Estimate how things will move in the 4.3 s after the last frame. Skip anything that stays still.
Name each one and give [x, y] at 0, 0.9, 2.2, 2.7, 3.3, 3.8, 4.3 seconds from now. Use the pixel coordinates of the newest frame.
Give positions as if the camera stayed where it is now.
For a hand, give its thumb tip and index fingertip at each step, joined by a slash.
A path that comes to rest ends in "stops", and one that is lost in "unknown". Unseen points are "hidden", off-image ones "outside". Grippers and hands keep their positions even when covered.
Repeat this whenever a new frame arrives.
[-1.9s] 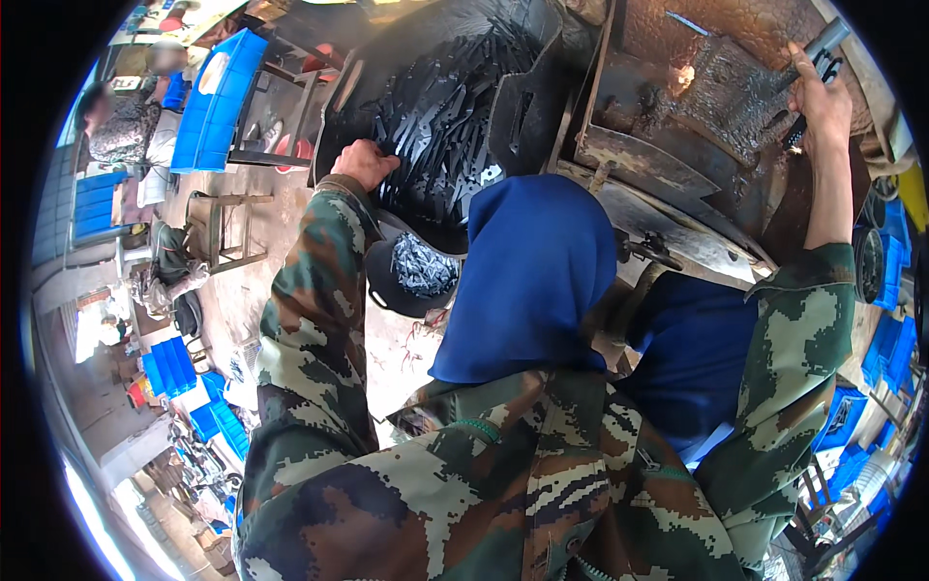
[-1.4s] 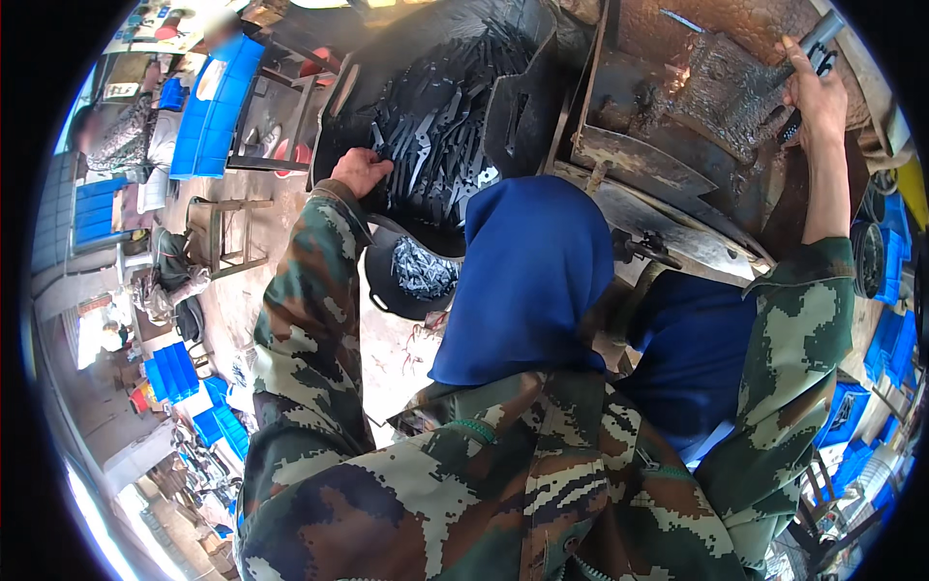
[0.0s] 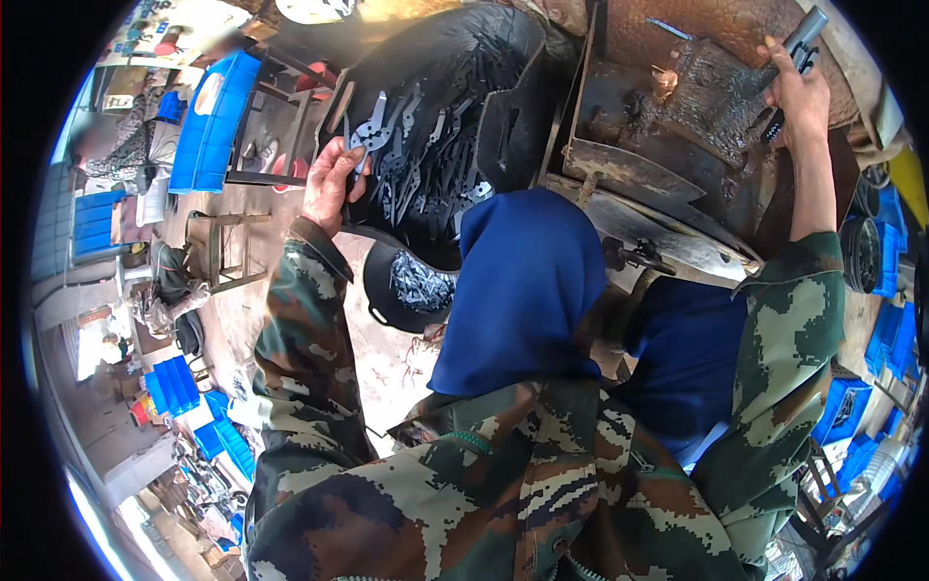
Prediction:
bundle of dark metal blade blanks: [787, 102] [784, 102] [780, 109] [782, 106] [782, 108] [785, 106] [776, 68]
flat steel blade blank: [671, 29] [670, 28] [673, 30] [671, 29] [673, 30] [678, 28] [695, 35]
flat steel blade blank: [372, 135] [392, 117] [416, 62] [419, 165] [446, 167] [419, 102] [701, 8]
flat steel blade blank: [347, 138] [369, 93] [405, 108] [399, 141] [427, 173] [393, 88] outside
left hand: [358, 150]/[357, 158] [406, 109]/[395, 114] [410, 85]/[425, 71] [397, 145]/[403, 139] [438, 178]/[435, 181] [410, 108]/[423, 111] [681, 24]/[696, 20]

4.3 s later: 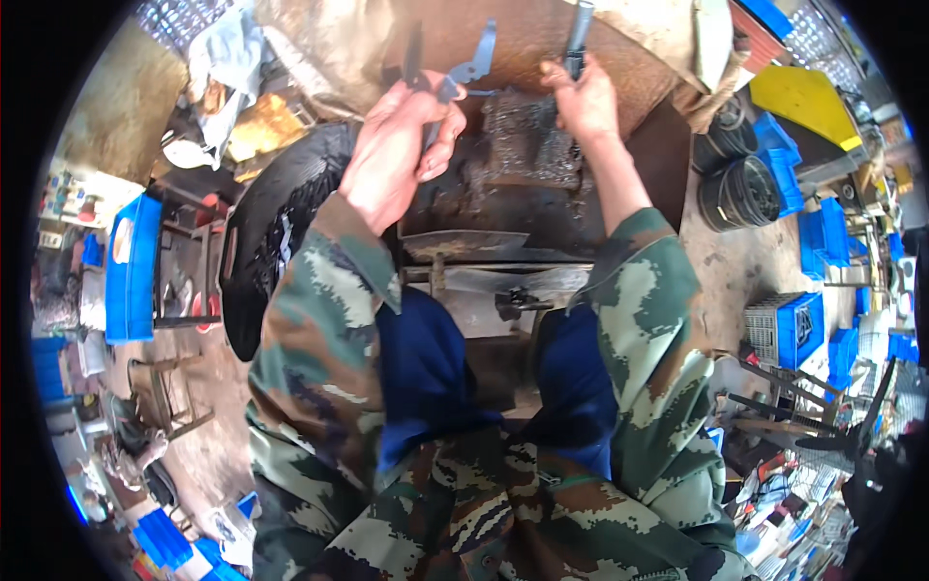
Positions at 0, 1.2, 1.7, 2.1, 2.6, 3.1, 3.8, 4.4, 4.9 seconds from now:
pivoting metal grinding jig with lever handle: [559, 123] [554, 232] [553, 252] [553, 252] [553, 252] [553, 252] [553, 252] [553, 252] [554, 238]
bundle of dark metal blade blanks: [573, 80] [569, 258] [605, 227] [633, 178] [614, 166] [632, 195] [645, 213] [597, 247] [584, 275]
flat steel blade blank: [483, 93] hidden [554, 176] [554, 176] [578, 146] [600, 174] [658, 199] hidden hidden
flat steel blade blank: [456, 80] [488, 106] [498, 159] [552, 118] [538, 125] [503, 153] [515, 163] [513, 162] [508, 153]
flat steel blade blank: [415, 73] [469, 102] [488, 155] [498, 113] [509, 115] [486, 140] [494, 157] [472, 122] [458, 99]
left hand: [440, 106]/[456, 93] [497, 120]/[482, 140] [487, 174]/[476, 171] [528, 141]/[535, 153] [539, 143]/[548, 154] [488, 160]/[498, 159] [503, 169]/[507, 160] [473, 135]/[469, 144] [461, 114]/[462, 123]
right hand: [545, 65]/[561, 70] [563, 266]/[545, 237] [576, 244]/[573, 233] [612, 144]/[605, 143] [585, 132]/[583, 133] [624, 145]/[612, 154] [640, 158]/[636, 174] [576, 257]/[570, 243] [551, 287]/[547, 253]

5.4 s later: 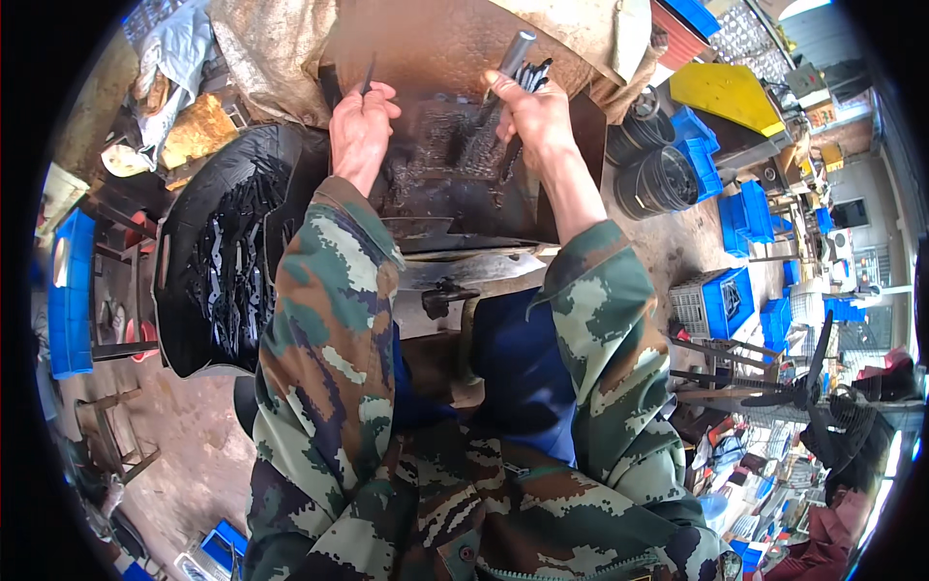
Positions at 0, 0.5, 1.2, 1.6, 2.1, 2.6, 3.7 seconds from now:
pivoting metal grinding jig with lever handle: [479, 131] [477, 100] [491, 82] stops
bundle of dark metal blade blanks: [523, 105] [503, 81] [503, 110] [495, 115] [482, 134] [470, 170] [554, 153]
flat steel blade blank: [413, 119] [396, 94] [396, 91] [396, 91] [396, 91] [396, 91] hidden
flat steel blade blank: [366, 80] [427, 98] [454, 103] [458, 112] [456, 118] [457, 126] [506, 137]
left hand: [376, 93]/[389, 96] [460, 119]/[457, 118] [481, 127]/[475, 124] [486, 146]/[480, 145] [481, 147]/[480, 156] [488, 161]/[494, 169] [549, 152]/[552, 150]
right hand: [489, 77]/[493, 84] [479, 48]/[477, 55] [519, 73]/[507, 75] [524, 77]/[509, 76] [549, 74]/[517, 69] [518, 75]/[505, 51] [553, 180]/[541, 190]

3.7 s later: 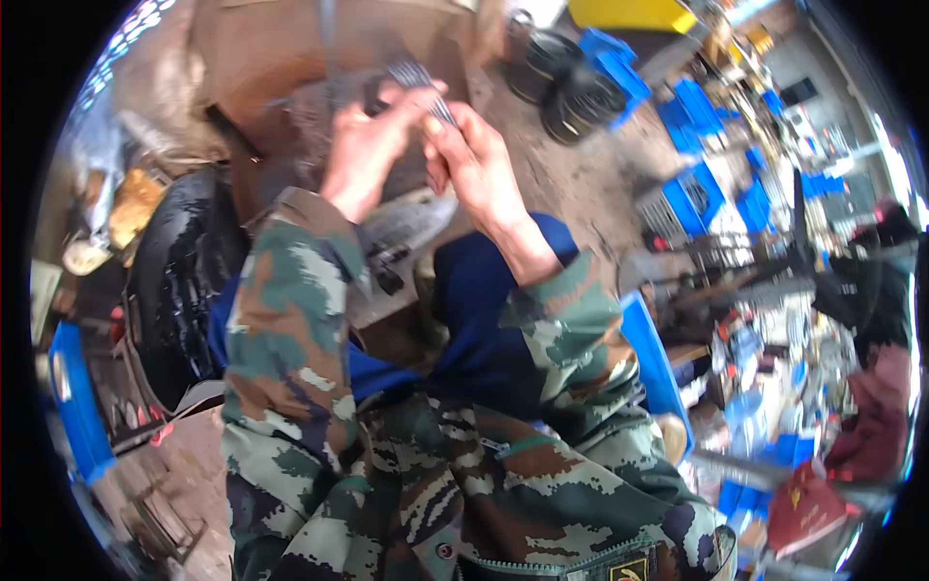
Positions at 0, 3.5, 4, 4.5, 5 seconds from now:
bundle of dark metal blade blanks: [424, 96] [578, 447] hidden hidden hidden
flat steel blade blank: [374, 102] hidden [261, 101] [320, 84] [315, 78]
right hand: [429, 120]/[424, 134] [590, 447]/[591, 440] [605, 222]/[604, 202] [342, 45]/[356, 47] [349, 39]/[362, 39]

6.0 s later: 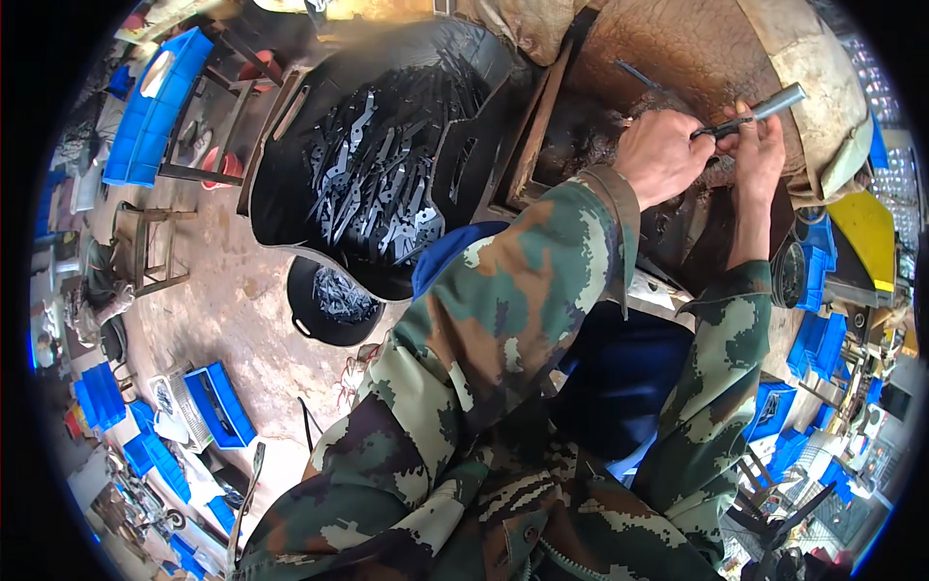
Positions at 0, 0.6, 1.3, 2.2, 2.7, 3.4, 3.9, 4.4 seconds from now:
pivoting metal grinding jig with lever handle: [718, 134] [678, 252] [654, 270] [654, 270] [654, 270] [654, 270] [643, 254] [696, 171]
flat steel blade blank: [637, 74] [657, 119] [679, 182] [712, 205] [711, 215] [697, 254] [731, 208] [761, 163]
flat steel blade blank: [711, 132] [675, 107] [635, 141] [629, 148] [638, 154] [647, 165] hidden hidden
left hand: [710, 142]/[695, 145] [669, 127]/[658, 125] [628, 146]/[626, 135] [626, 142]/[625, 148] [622, 157]/[637, 159] [630, 127]/[616, 120] [617, 123]/[597, 119] [665, 118]/[659, 107]
right hand: [741, 106]/[741, 107] [666, 266]/[671, 249] [707, 215]/[702, 198] [732, 208]/[725, 193] [732, 215]/[723, 196] [693, 256]/[689, 244] [639, 302]/[631, 272] [741, 139]/[738, 144]

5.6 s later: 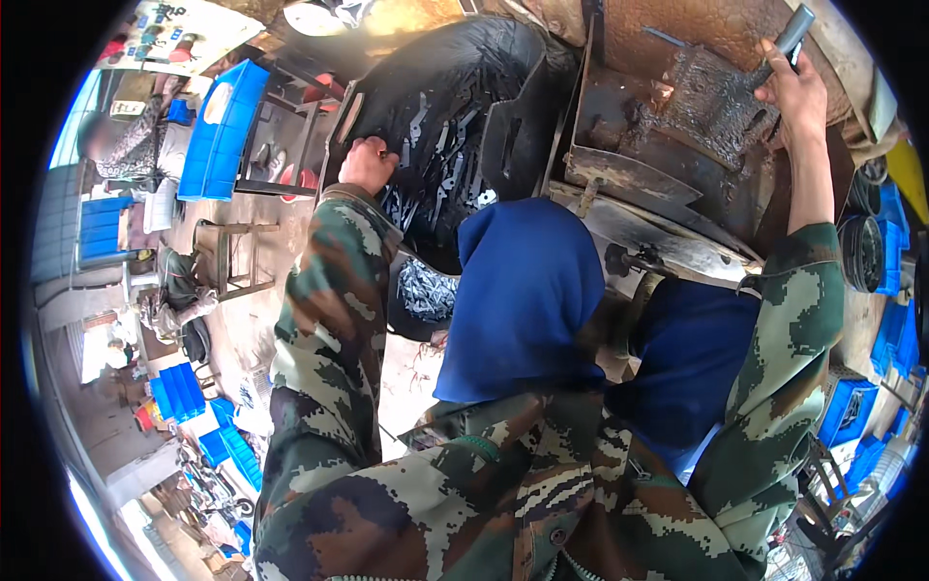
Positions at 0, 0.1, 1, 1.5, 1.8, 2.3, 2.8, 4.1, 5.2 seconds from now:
small bunch of steel blade blanks: hidden hidden [375, 126] [461, 60] [661, 8] [744, 47] [779, 85] [781, 100] [672, 13]
left hand: [391, 153]/[384, 145] [395, 158]/[383, 145] [371, 137]/[381, 137] [455, 86]/[468, 88] [660, 37]/[665, 44] [741, 63]/[747, 86] [774, 113]/[763, 107] [773, 118]/[755, 125] [679, 23]/[688, 45]

